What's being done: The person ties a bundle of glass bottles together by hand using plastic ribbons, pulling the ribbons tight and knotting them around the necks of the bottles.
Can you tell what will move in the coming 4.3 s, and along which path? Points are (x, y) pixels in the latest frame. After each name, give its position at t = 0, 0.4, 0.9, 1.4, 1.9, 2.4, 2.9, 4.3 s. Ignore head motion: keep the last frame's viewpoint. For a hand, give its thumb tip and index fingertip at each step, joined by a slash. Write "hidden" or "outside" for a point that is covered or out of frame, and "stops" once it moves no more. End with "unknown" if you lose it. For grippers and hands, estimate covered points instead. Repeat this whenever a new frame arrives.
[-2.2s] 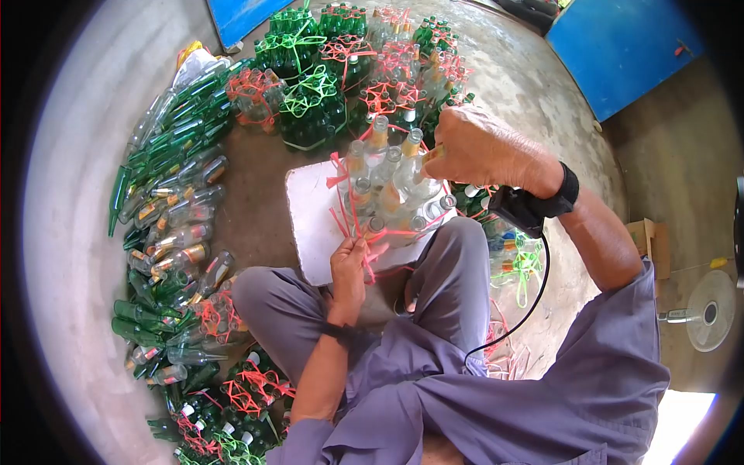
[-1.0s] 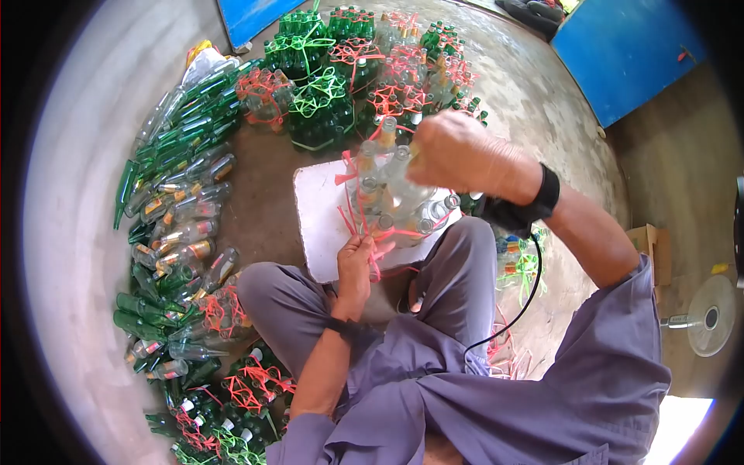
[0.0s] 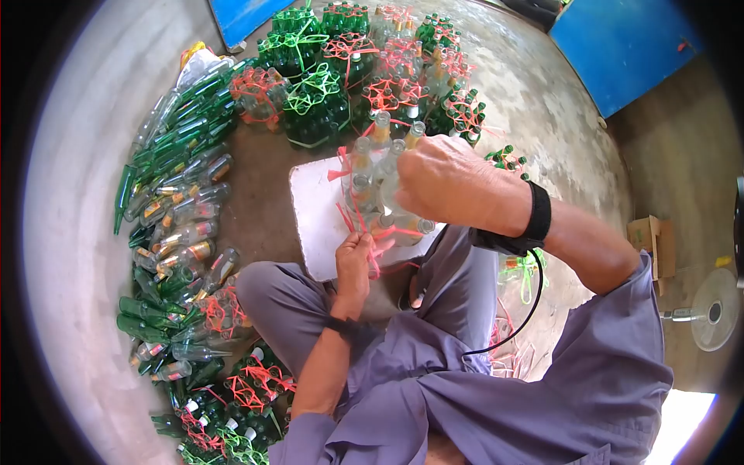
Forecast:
red plastic ribbon: (377, 237) (375, 238) (374, 239) (373, 237) (374, 233) (373, 245) (383, 256) (407, 237)
left hand: (367, 234)/(373, 245) (366, 234)/(373, 244) (365, 234)/(371, 244) (366, 233)/(375, 239) (365, 233)/(372, 242) (368, 234)/(375, 243) (382, 246)/(391, 258) (397, 240)/(396, 229)
right hand: (416, 191)/(420, 183) (409, 177)/(424, 169) (402, 172)/(423, 165) (393, 196)/(410, 183) (383, 193)/(404, 180) (386, 231)/(391, 184) (383, 232)/(392, 186) (396, 254)/(387, 261)

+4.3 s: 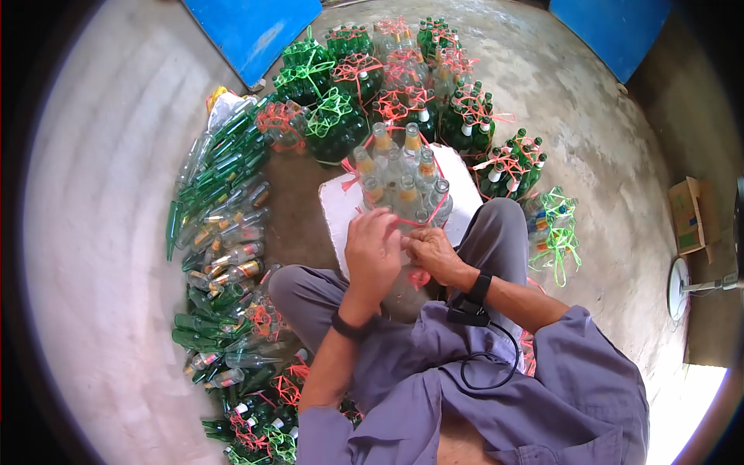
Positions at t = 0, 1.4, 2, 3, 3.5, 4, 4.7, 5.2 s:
red plastic ribbon: (408, 227) (415, 222) (420, 223) (432, 211) (440, 203) (438, 205) (422, 207) (420, 200)
left hand: (392, 229)/(389, 219) (394, 218)/(399, 215) (400, 216)/(401, 213) (427, 225)/(417, 209) (443, 230)/(446, 196) (435, 220)/(444, 193) (404, 203)/(406, 197) (401, 172)/(407, 170)
right hand: (405, 244)/(399, 253) (429, 229)/(437, 231) (437, 211)/(444, 217) (435, 211)/(429, 216) (427, 222)/(430, 222) (421, 214)/(430, 229) (431, 210)/(432, 225) (433, 204)/(427, 216)

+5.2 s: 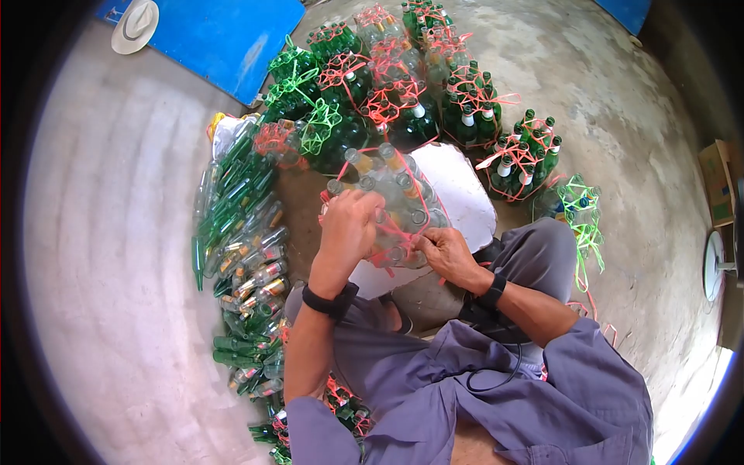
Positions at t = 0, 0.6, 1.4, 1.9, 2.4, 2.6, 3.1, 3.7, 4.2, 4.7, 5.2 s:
red plastic ribbon: (400, 236) (404, 236) (419, 247) (420, 245) (426, 250) (426, 247) (414, 238) (424, 236) (422, 237) stops
left hand: (372, 211)/(379, 207) (374, 200)/(382, 199) (413, 255)/(402, 217) (411, 253)/(404, 224) (410, 252)/(401, 224) (410, 255)/(401, 224) (456, 315)/(453, 308) (470, 286)/(473, 278) (463, 278)/(463, 272) (468, 282)/(464, 279) (435, 299)/(436, 287)
right hand: (416, 237)/(413, 248) (420, 239)/(418, 252) (434, 253)/(443, 264) (437, 253)/(448, 262) (443, 261)/(451, 269) (443, 258)/(448, 266) stops

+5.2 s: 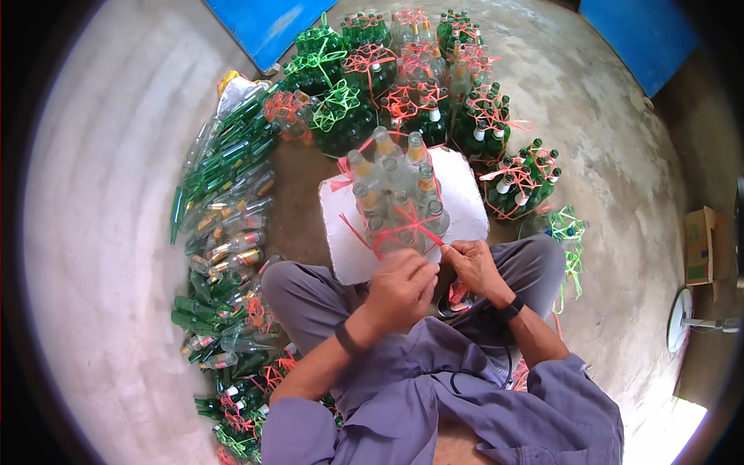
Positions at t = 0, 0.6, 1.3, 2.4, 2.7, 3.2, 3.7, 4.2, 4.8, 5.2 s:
red plastic ribbon: (421, 229) (433, 226) (436, 192) (429, 193) (429, 193) (417, 202) stops
left hand: (435, 285)/(438, 273) (414, 237)/(411, 201) (414, 231)/(415, 194) (420, 198)/(420, 182) (417, 199)/(414, 189) (397, 211)/(392, 205) (388, 209)/(384, 203) (388, 208)/(386, 206) (388, 208)/(382, 202) (385, 209)/(384, 200)
right hand: (445, 247)/(447, 260) (453, 238)/(465, 241) (440, 191)/(444, 197) (423, 194)/(428, 200) (430, 193)/(428, 200) (432, 196)/(428, 200) (431, 198)/(426, 200) (437, 198)/(433, 201) (434, 195)/(428, 197) (435, 196)/(430, 195)

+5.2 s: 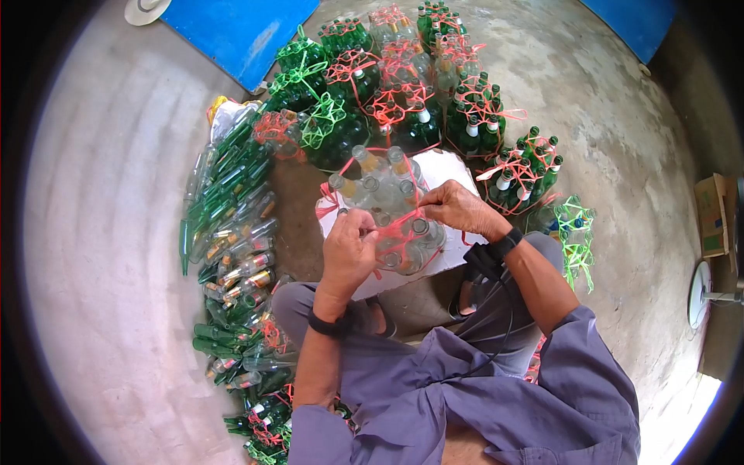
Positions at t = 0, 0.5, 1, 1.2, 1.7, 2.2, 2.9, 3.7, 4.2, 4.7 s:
red plastic ribbon: (400, 222) (400, 220) (400, 214) (402, 214) (430, 219) (435, 215) (438, 211) (440, 207) (440, 209) (427, 201)
left hand: (372, 233)/(369, 225) (371, 228)/(367, 224) (367, 216)/(367, 214) (370, 217)/(373, 214) (414, 237)/(417, 211) (409, 241)/(417, 214) (409, 245)/(418, 218) (407, 241)/(408, 200) stops
right hand: (423, 212)/(419, 211) (423, 213)/(420, 211) (423, 213)/(417, 211) (429, 214)/(433, 214) (440, 220)/(446, 222) (445, 214)/(451, 216) (452, 208)/(458, 211) (457, 203)/(469, 206) (456, 204)/(465, 207) (453, 192)/(456, 187)

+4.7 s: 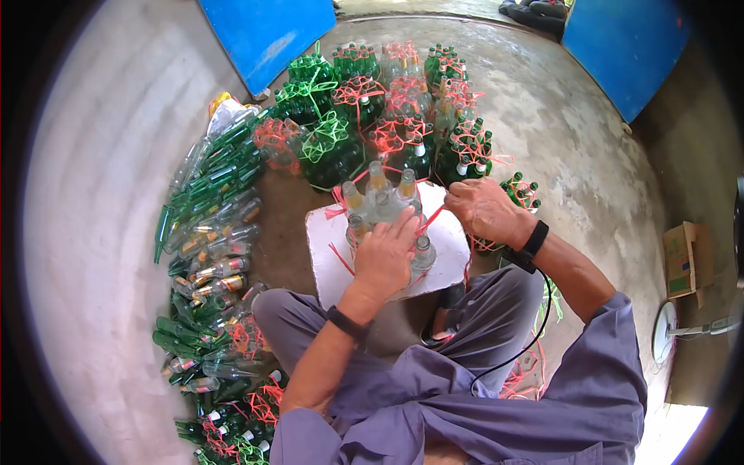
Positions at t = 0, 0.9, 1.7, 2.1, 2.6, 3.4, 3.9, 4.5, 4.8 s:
red plastic ribbon: (431, 219) (417, 220) (418, 205) (418, 201) (415, 200) (407, 201) (392, 200) (400, 200) (415, 206)
left hand: (409, 256)/(416, 220) (408, 256)/(416, 226) (411, 253)/(416, 226) (417, 210)/(413, 207) (426, 210)/(412, 210) (405, 211)/(396, 200) (370, 196)/(366, 189) (364, 195)/(371, 191) (392, 203)/(391, 188)
right hand: (455, 213)/(458, 209) (411, 195)/(415, 195) (420, 202)/(423, 210) (418, 203)/(422, 205) (410, 204)/(413, 205) (410, 200)/(419, 204) (410, 201)/(409, 200) (423, 205)/(427, 211) (426, 202)/(436, 217)

